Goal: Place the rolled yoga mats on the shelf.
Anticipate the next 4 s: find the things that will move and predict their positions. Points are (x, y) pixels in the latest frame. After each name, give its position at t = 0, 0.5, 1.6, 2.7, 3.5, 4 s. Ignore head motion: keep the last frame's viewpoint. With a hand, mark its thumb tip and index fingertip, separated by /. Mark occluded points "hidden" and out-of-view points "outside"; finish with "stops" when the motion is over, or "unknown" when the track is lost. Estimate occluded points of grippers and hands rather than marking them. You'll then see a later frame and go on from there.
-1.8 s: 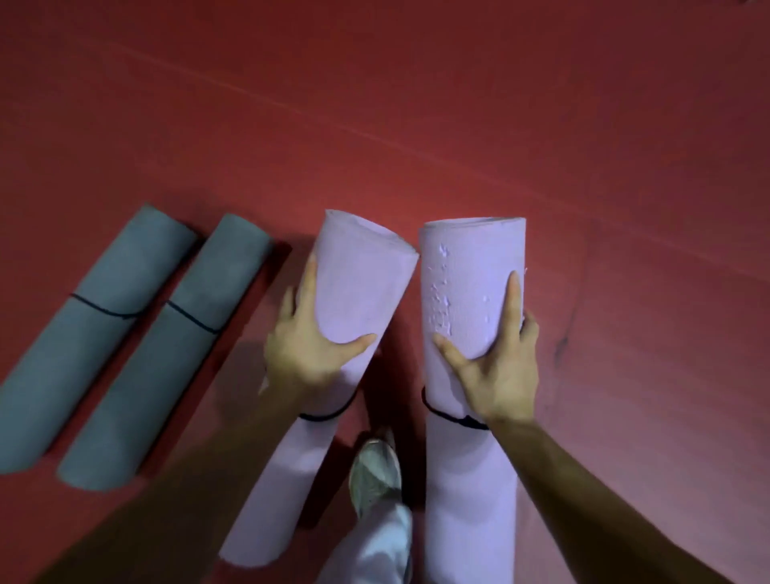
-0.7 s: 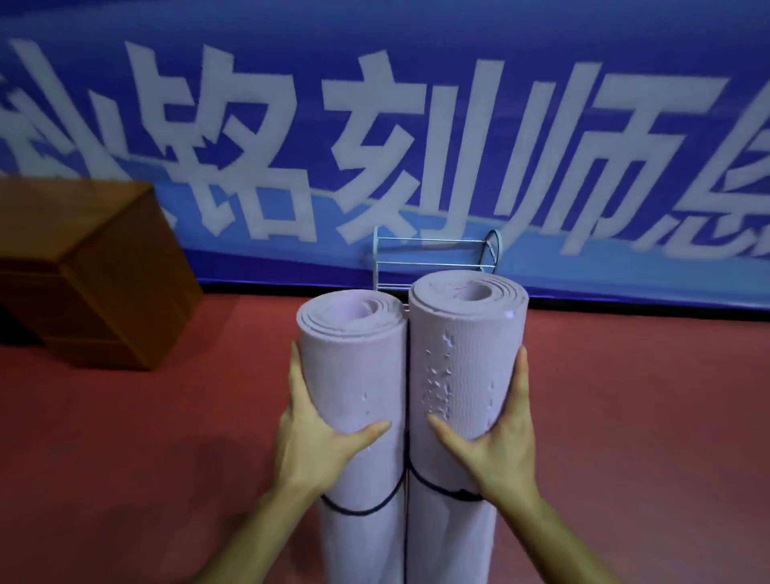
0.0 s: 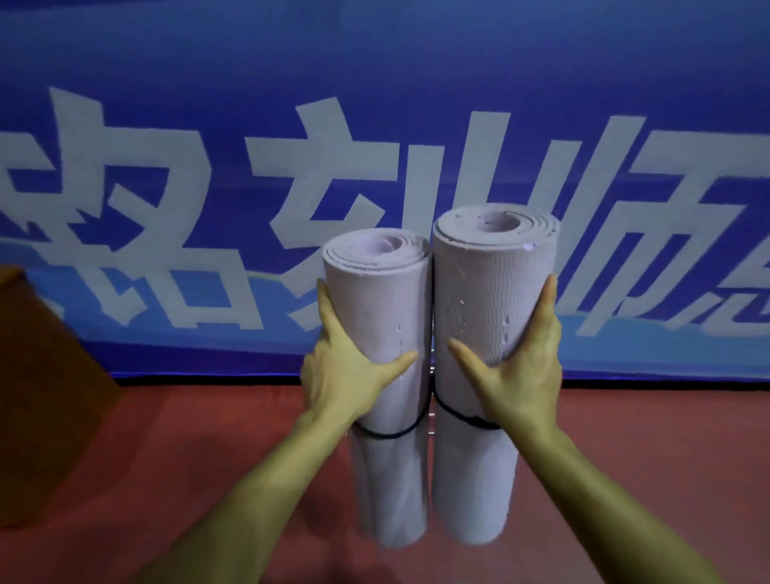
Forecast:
purple rolled yoga mat: (385, 385) (378, 261) (356, 349) (359, 358) (369, 358) (369, 358)
scuffed purple rolled yoga mat: (485, 373) (447, 230) (416, 340) (411, 363) stops
left hand: (416, 348)/(313, 280) (411, 220)/(350, 197) (385, 333)/(350, 329) (381, 340)/(355, 324) (385, 376)/(373, 371) outside
right hand: (448, 346)/(555, 276) (435, 207)/(480, 166) (400, 330)/(426, 306) (394, 340)/(416, 315) (394, 379)/(397, 369) outside

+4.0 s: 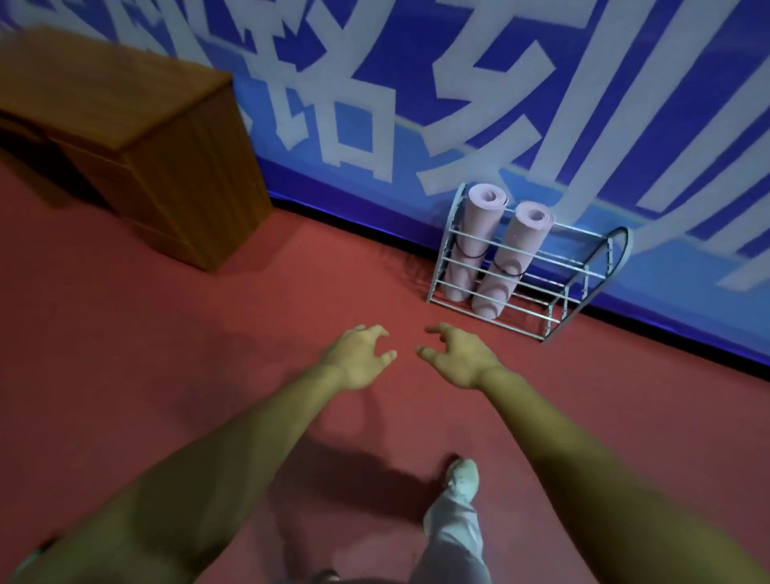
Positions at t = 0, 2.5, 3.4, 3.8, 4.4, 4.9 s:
gray rolled yoga mat: hidden outside outside outside (256, 440) (534, 299)
gray rolled yoga mat: hidden outside outside outside outside (642, 335)
left hand: (394, 353)/(385, 336) outside/(22, 555) outside outside (264, 472)/(274, 283) (601, 279)/(550, 204)
right hand: (416, 347)/(427, 331) outside outside outside (271, 559)/outside (612, 306)/outside

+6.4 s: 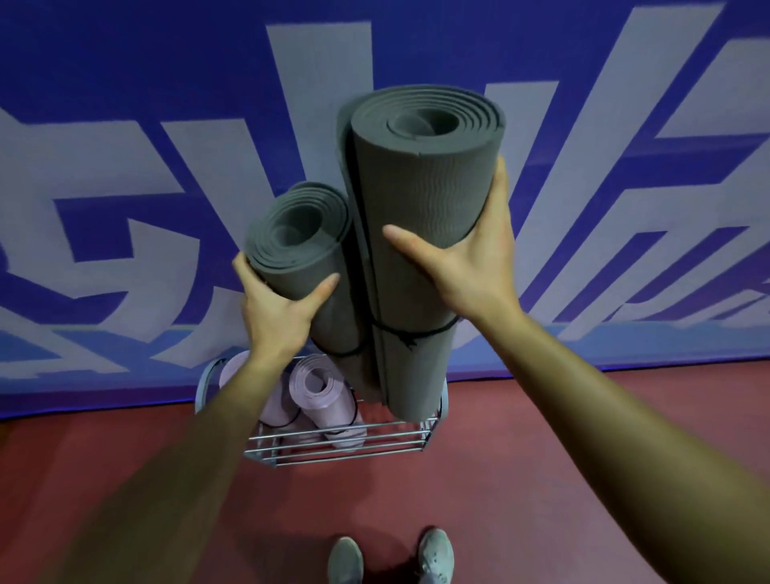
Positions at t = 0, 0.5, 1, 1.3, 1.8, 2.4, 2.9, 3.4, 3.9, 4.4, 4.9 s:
gray rolled yoga mat: (325, 295) (328, 344) (334, 351) (341, 359) (334, 361) (342, 379) (342, 379) (343, 374) (345, 371) (348, 383) (348, 381)
gray rolled yoga mat: (415, 259) (375, 262) (388, 272) (398, 292) (409, 321) (381, 349) (381, 347) (394, 354) (392, 361) (397, 374) (401, 378)
left hand: (332, 275)/(264, 246) (340, 350)/(277, 319) (347, 363)/(295, 341) (356, 375)/(307, 345) (353, 379)/(300, 353) (307, 421)/(288, 354) (312, 421)/(310, 353) (345, 406)/(335, 348) (358, 401)/(342, 350) (351, 415)/(345, 364) (354, 418)/(352, 359)
right hand: (388, 226)/(478, 153) (356, 274)/(422, 211) (361, 286)/(438, 243) (370, 302)/(440, 264) (390, 337)/(444, 316) (366, 361)/(417, 313) (372, 360)/(413, 324) (382, 369)/(423, 344) (371, 389)/(389, 349) (390, 394)/(398, 368) (392, 428)/(400, 375)

